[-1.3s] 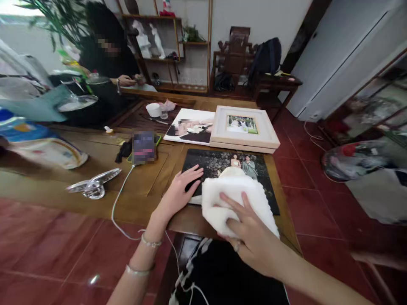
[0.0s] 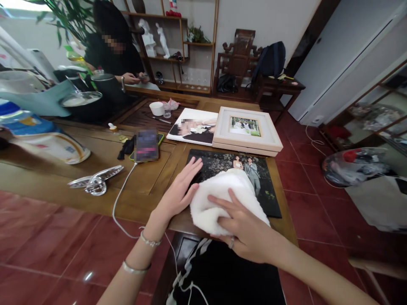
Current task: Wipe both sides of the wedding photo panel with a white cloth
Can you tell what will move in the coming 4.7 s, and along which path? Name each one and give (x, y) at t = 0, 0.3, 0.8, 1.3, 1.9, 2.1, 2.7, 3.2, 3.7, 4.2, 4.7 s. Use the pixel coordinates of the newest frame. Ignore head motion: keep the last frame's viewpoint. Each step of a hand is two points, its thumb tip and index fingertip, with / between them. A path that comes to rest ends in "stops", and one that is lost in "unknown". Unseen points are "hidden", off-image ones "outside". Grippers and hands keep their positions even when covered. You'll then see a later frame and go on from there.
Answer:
white fluffy cloth: (226, 200) (249, 182) (211, 160) (239, 163) (257, 193) (255, 207) (253, 166) (250, 208) (248, 167) (249, 187) (243, 189)
left hand: (198, 185)/(204, 164) (202, 185)/(207, 178) stops
right hand: (216, 235)/(213, 233) (239, 194)/(239, 201) (191, 159)/(195, 167) (230, 163)/(233, 174) (247, 211)/(250, 221) (247, 233)/(247, 241) (246, 164)/(248, 175) (239, 234)/(239, 240) (236, 166)/(240, 176) (237, 200)/(240, 208) (231, 204)/(230, 206)

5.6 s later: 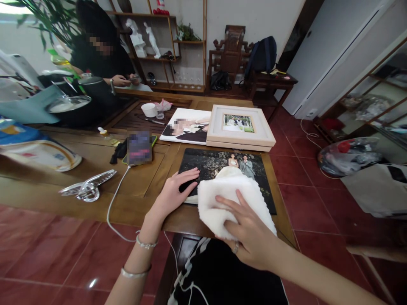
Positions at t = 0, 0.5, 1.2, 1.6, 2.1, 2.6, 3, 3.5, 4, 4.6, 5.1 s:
white fluffy cloth: (233, 204) (231, 168) (227, 189) (239, 191) (223, 165) (220, 203) (240, 173) (207, 160) (251, 165) (253, 179) (255, 185)
left hand: (197, 183)/(202, 176) (197, 182)/(202, 176) (194, 181)/(200, 173) (194, 182)/(200, 174) (188, 178)/(192, 157) (192, 181)/(197, 162) (195, 183)/(203, 167) (196, 184)/(201, 169) (197, 183)/(201, 167) (198, 178)/(202, 164) (198, 175)/(203, 164)
right hand: (223, 235)/(215, 232) (217, 178)/(218, 181) (212, 210)/(214, 214) (229, 210)/(227, 211) (205, 173)/(205, 175) (209, 238)/(210, 236) (230, 173)/(234, 186) (190, 150)/(190, 155) (247, 159)/(252, 171) (244, 187)/(254, 199) (246, 196)/(248, 203)

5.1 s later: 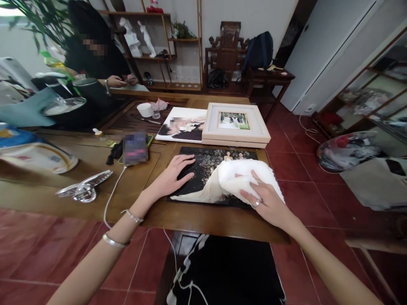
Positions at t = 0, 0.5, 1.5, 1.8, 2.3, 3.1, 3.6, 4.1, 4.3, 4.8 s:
white fluffy cloth: (249, 181) (247, 194) (243, 179) (234, 199) (238, 158) (223, 159) (224, 200) (235, 161) (217, 159) (220, 195)
left hand: (194, 173)/(198, 161) (193, 174)/(198, 161) (194, 175)/(197, 158) (194, 179)/(198, 158) (194, 179)/(197, 158) (193, 177)/(198, 159) (190, 172)/(195, 157) (190, 172)/(196, 157) (185, 167)/(190, 152) (188, 170)/(193, 155)
right hand: (240, 192)/(243, 199) (235, 214)/(242, 223) (231, 195)/(237, 201) (226, 227)/(229, 230) (225, 162)/(228, 169) (206, 165)/(210, 170) (209, 229)/(208, 226) (218, 164)/(222, 170) (198, 168)/(199, 170) (207, 222)/(207, 220)

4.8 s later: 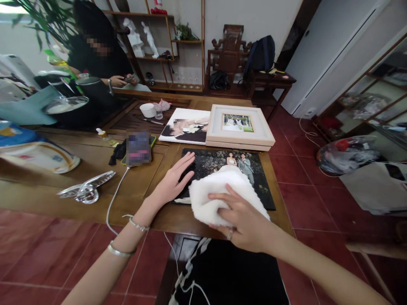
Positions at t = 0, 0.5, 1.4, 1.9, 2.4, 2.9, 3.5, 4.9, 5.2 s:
white fluffy cloth: (226, 198) (233, 164) (253, 164) (258, 201) (253, 174) (254, 188) (249, 172) (237, 163) (236, 190)
left hand: (193, 173)/(198, 157) (196, 176)/(202, 168) (196, 176)/(202, 168) (197, 175)/(201, 168) (199, 179)/(202, 163) stops
right hand: (213, 226)/(213, 224) (219, 158)/(228, 169) (245, 159)/(252, 171) (244, 220)/(251, 229) (241, 182)/(246, 190) (241, 203)/(250, 213) (238, 172)/(252, 182) (225, 161)/(235, 172) (223, 210)/(232, 218)

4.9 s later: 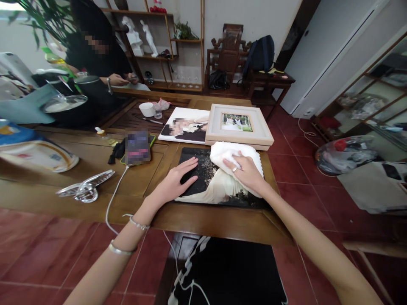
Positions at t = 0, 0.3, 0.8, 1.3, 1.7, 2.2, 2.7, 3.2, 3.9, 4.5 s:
white fluffy cloth: (237, 162) (235, 189) (229, 168) (226, 183) (230, 194) (219, 166) (224, 201) (235, 168) (227, 161) (237, 162)
left hand: (198, 177)/(202, 163) (198, 177)/(202, 163) (198, 177)/(202, 164) (196, 175)/(202, 162) (195, 175)/(201, 162) (191, 172)/(196, 153) (194, 175)/(200, 160) (197, 177)/(203, 167) stops
right hand: (224, 160)/(234, 171) (223, 209)/(231, 217) (214, 171)/(220, 180) (209, 202)/(212, 204) (218, 217)/(220, 219) (200, 176)/(202, 179) (212, 229)/(212, 229) (224, 159)/(236, 172) (217, 151)/(221, 162) unknown

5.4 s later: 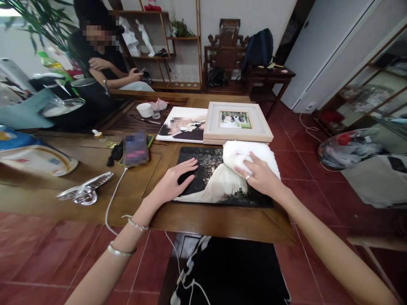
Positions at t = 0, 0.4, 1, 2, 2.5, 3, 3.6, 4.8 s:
white fluffy cloth: (251, 161) (256, 200) (247, 163) (234, 167) (226, 200) (232, 176) (216, 167) (212, 156)
right hand: (238, 169)/(245, 176) (246, 227)/(254, 236) (236, 160)/(249, 169) (220, 163)/(235, 173) (208, 223)/(209, 220) (219, 178)/(235, 189) (196, 177)/(202, 181) (200, 142)/(201, 151)

